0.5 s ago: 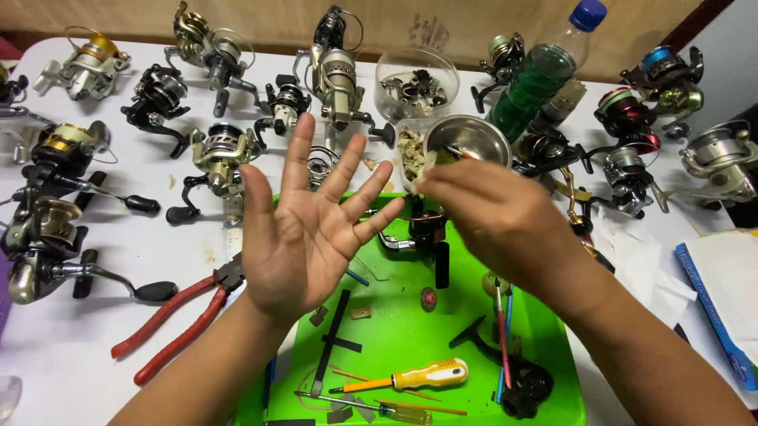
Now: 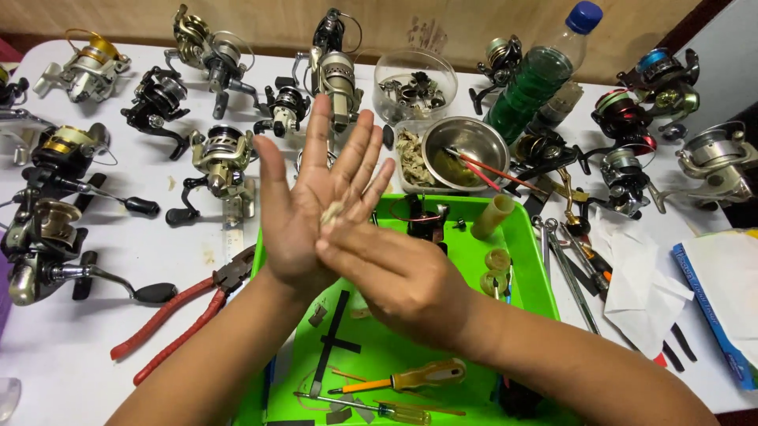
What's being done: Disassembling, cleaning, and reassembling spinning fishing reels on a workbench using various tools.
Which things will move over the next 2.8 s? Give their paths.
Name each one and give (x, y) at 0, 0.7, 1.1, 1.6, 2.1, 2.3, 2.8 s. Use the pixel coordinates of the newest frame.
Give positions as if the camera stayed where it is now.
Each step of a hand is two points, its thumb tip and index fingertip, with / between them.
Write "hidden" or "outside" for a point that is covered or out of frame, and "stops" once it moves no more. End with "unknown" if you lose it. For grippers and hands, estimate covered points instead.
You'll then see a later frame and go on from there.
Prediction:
crumpled off-white tissue wad: (333, 214) (354, 163) (318, 190) (381, 184) (421, 171) (478, 190) (404, 311)
left hand: (254, 145)/(324, 95) (247, 142)/(355, 103) (329, 184)/(366, 113) (402, 210)/(436, 154) (406, 228)/(441, 211) (386, 268)/(404, 205) (293, 264)/(325, 211)
right hand: (350, 274)/(321, 248) (371, 194)/(360, 175) (331, 208)/(318, 193) (398, 238)/(376, 211) (447, 216)/(414, 200) (489, 207)/(491, 187) (428, 332)/(403, 306)

